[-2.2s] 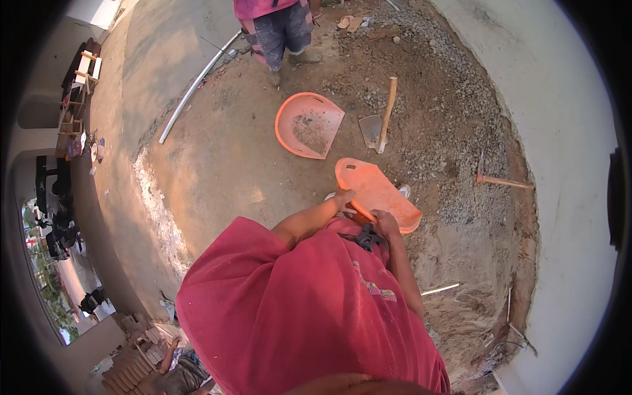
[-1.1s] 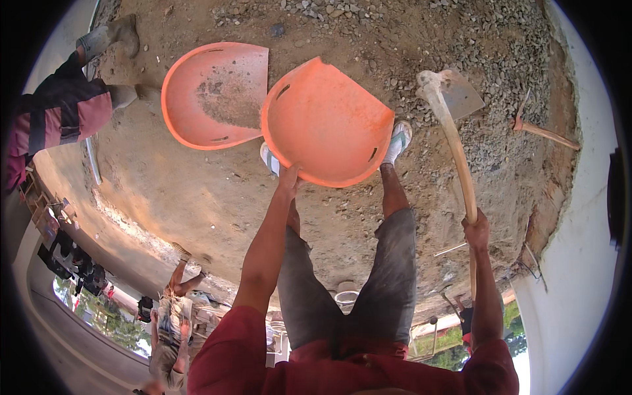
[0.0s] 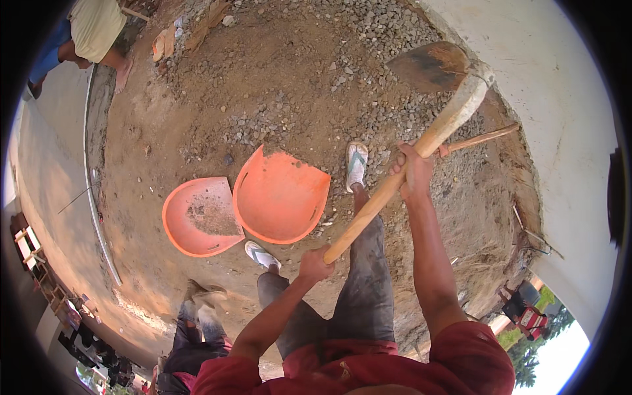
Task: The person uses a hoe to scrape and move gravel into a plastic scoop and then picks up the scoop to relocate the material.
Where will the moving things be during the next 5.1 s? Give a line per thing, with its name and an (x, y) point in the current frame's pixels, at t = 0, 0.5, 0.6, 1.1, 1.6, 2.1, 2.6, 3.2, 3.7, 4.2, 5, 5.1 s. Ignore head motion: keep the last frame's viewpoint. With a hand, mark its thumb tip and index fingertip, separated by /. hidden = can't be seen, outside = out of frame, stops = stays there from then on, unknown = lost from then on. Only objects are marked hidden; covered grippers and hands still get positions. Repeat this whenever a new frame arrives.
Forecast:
hoe with wooden handle: (415, 158) (396, 83) (401, 87) (339, 179) (294, 112) (295, 130) (290, 225) (317, 124) (297, 215) (338, 88) (325, 181) (311, 196)
left hand: (334, 259)/(332, 249) (409, 155)/(407, 154) (391, 165)/(386, 159) (303, 258)/(300, 249) (330, 192)/(326, 191) (322, 206)/(319, 203) (280, 325)/(280, 320) (344, 190)/(340, 188) (279, 314)/(276, 309) (377, 149)/(374, 149) (311, 267)/(307, 258) (296, 291)/(294, 282)
right hand: (400, 144)/(407, 145) (383, 59)/(387, 63) (397, 69)/(396, 72) (339, 162)/(342, 165) (279, 101)/(287, 88) (293, 140)/(309, 122) (276, 225)/(285, 217) (312, 123)/(325, 109) (288, 203)/(295, 201) (317, 74)/(325, 69) (321, 172)/(325, 173) (306, 181)/(311, 181)

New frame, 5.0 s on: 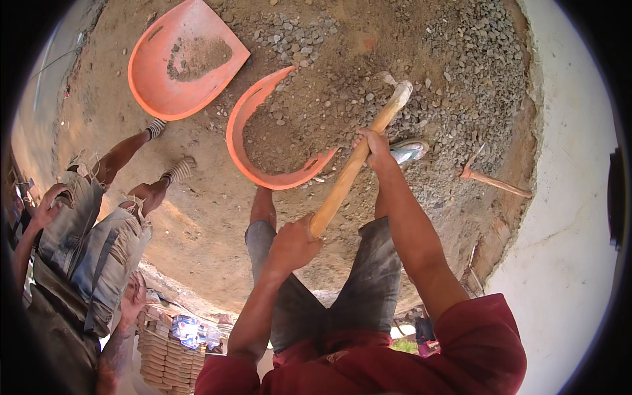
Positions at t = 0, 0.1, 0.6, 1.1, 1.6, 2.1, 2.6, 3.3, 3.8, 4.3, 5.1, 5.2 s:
hoe with wooden handle: (367, 143) (342, 151) (395, 78) (466, 111) (392, 143) (386, 139) (439, 97) (321, 178) (459, 100) (408, 150) (402, 129) (416, 106)
left hand: (314, 241)/(310, 226) (281, 263)/(280, 248) (382, 201)/(380, 200) (463, 201)/(462, 200) (354, 240)/(352, 225) (295, 248)/(294, 242) (402, 170)/(398, 158) (240, 281)/(239, 279) (460, 179)/(457, 175) (380, 229)/(374, 218) (312, 219)/(312, 205) (355, 171)/(355, 155)
right hand: (361, 128)/(363, 130) (341, 130)/(344, 131) (388, 51)/(396, 46) (452, 86)/(463, 83) (393, 123)/(396, 126) (383, 125)/(386, 129) (442, 76)/(441, 81) (306, 176)/(324, 166) (450, 76)/(461, 69) (399, 134)/(401, 134) (415, 106)/(412, 107) (424, 81)/(423, 83)

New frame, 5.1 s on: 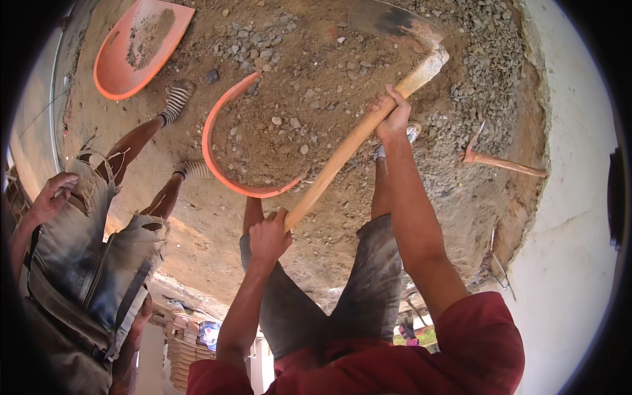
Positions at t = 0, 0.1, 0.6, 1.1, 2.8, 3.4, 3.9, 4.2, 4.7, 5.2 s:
hoe with wooden handle: (370, 120) (386, 90) (298, 175) (370, 179) (530, 246) (485, 256) (483, 251) (481, 248) (486, 237) (482, 250)
left hand: (286, 230)/(284, 216) (323, 174)/(321, 157) (236, 273)/(232, 261) (342, 319)/(334, 306) (357, 308)/(355, 298) (342, 318)/(337, 312) (356, 318)/(359, 313) (357, 323)/(362, 318) (366, 315)/(370, 314) (360, 316)/(361, 310)
right hand: (383, 91)/(383, 93) (395, 60)/(394, 63) (295, 161)/(300, 162) (355, 171)/(362, 170) (509, 264)/(509, 266) (490, 273)/(491, 275) (484, 271)/(484, 271) (481, 265)/(480, 265) (483, 258)/(482, 253) (483, 275)/(483, 269)

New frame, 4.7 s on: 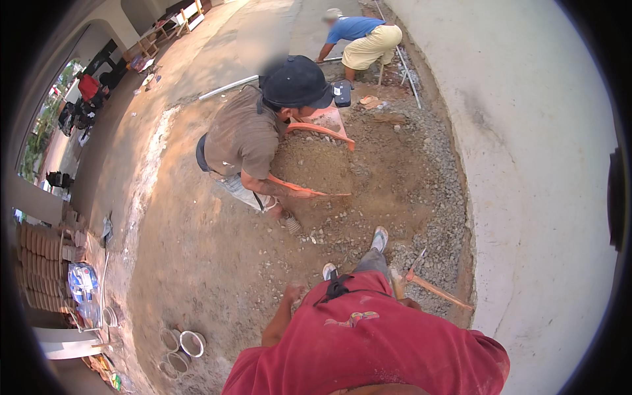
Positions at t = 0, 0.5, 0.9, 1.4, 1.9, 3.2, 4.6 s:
hoe with wooden handle: (398, 286) (394, 285) (390, 284) (384, 283) (379, 290) (384, 257) (342, 201)
left hand: (304, 283)/(304, 290) (300, 282)/(300, 284) (301, 281)/(301, 284) (295, 282)/(294, 288) (281, 280)/(285, 286) (293, 224)/(298, 222) (309, 121)/(306, 124)
right hand: (393, 305)/(393, 305) (391, 305)/(392, 305) (391, 292)/(392, 292) (385, 297)/(387, 297) (376, 308)/(379, 308) (380, 275)/(383, 278) (323, 216)/(328, 220)

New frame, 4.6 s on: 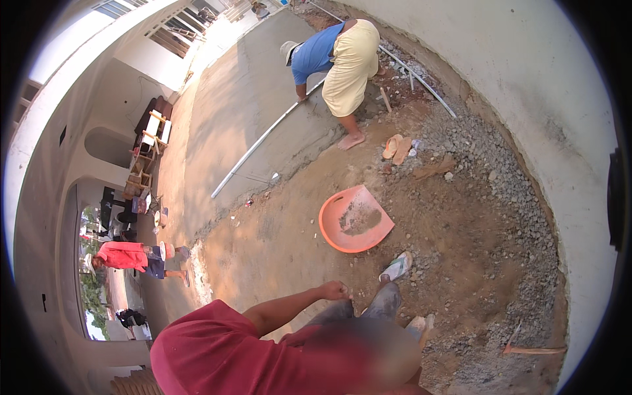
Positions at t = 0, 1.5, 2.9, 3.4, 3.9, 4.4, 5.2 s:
orange plastic scoop with cement stain: (354, 219) (354, 219) (354, 219) (354, 226) (324, 253) (320, 249) (365, 241)
hoe with wooden handle: (425, 336) (414, 355) (399, 359) (401, 361) (402, 358) hidden hidden
crumpled brown paper scrap: (434, 168) (430, 192) (307, 239) hidden hidden hidden hidden
left hand: (350, 300)/(348, 296) (424, 192)/(423, 194) (295, 254)/(295, 242) (324, 237)/(316, 234) (290, 260)/(291, 255) (286, 254)/(286, 250) (337, 247)/(338, 243)
right hand: (408, 365)/(414, 364) (399, 367)/(405, 367) (382, 365)/(383, 363) (391, 362)/(393, 362) (386, 362)/(387, 362) unknown

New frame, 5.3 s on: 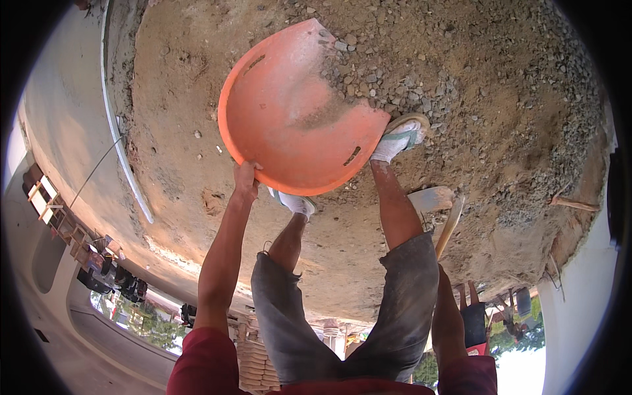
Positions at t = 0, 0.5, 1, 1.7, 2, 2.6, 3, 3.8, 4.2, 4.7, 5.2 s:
orange plastic scoop with cement stain: (298, 111) (285, 99) (295, 114) (289, 104) stops
hoe with wooden handle: hidden (436, 244) (491, 242) hidden outside outside hidden (280, 150) outside hidden outside
left hand: (258, 162)/(256, 155) (246, 156)/(243, 149) (281, 182)/(267, 176) (480, 17)/(466, 10) (400, 73)/(386, 53) (368, 131)/(363, 121) outside (222, 291)/(223, 277) (301, 158)/(296, 130) unknown

